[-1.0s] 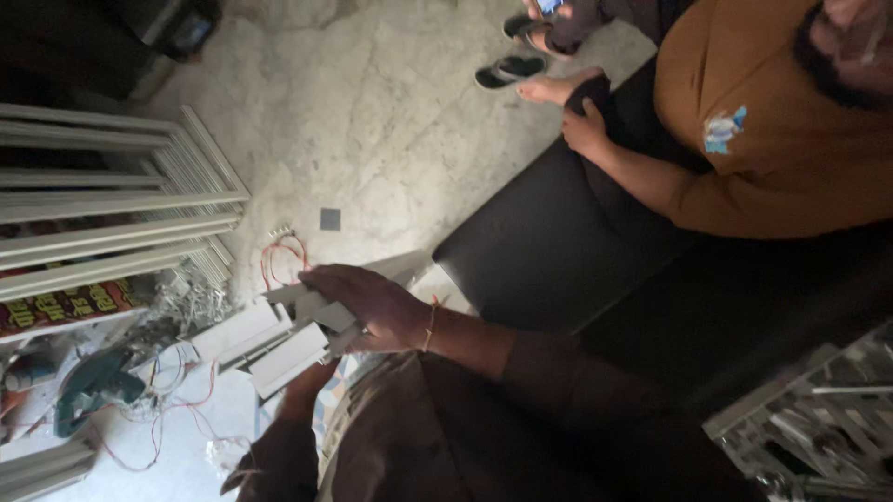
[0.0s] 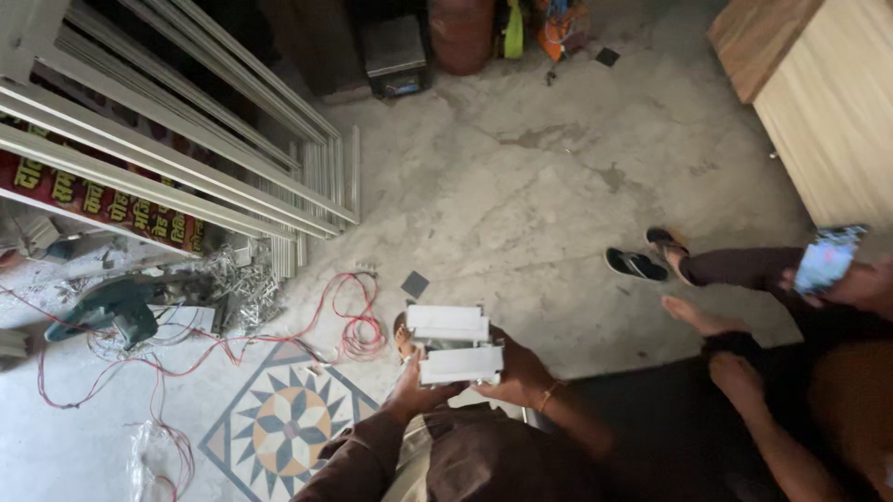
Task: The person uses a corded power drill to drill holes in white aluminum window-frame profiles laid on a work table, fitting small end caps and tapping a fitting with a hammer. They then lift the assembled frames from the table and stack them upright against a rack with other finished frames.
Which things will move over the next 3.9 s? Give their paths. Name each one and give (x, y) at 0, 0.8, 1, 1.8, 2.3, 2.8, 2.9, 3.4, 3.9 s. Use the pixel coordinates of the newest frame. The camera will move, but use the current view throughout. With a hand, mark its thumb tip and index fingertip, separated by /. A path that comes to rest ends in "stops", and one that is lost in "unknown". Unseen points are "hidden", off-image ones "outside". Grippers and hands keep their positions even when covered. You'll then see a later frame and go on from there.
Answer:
bundle of white aluminum window frames: (451, 346) (385, 175) (420, 81) outside outside outside outside outside outside
left hand: (461, 388)/(461, 356) (382, 179)/(386, 175) (397, 108)/(376, 79) outside outside outside outside outside outside
right hand: (475, 385)/(478, 330) (421, 129)/(406, 135) (417, 76)/(413, 83) outside outside outside outside outside outside

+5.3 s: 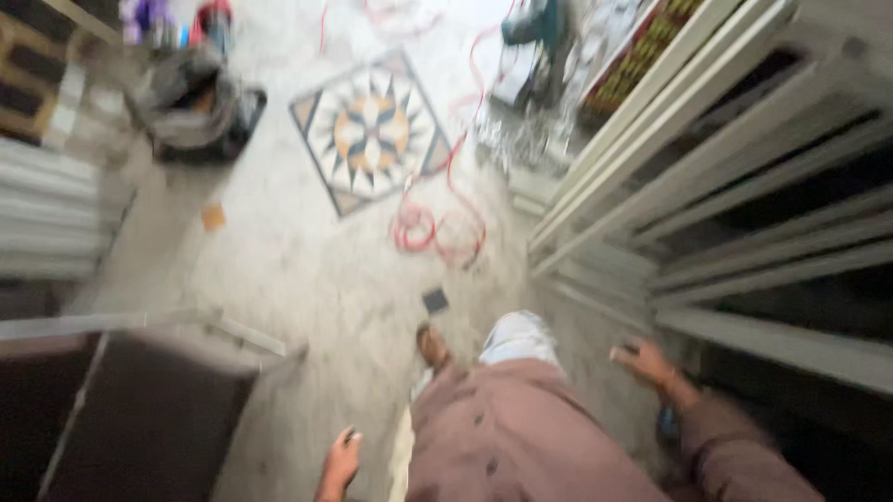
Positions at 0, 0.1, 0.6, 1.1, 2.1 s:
left hand: (361, 419)/(353, 411) (338, 381)/(329, 374) (299, 115)/(294, 118) outside outside
right hand: (603, 348)/(617, 337) (587, 350)/(601, 341) (477, 155)/(481, 153) outside outside

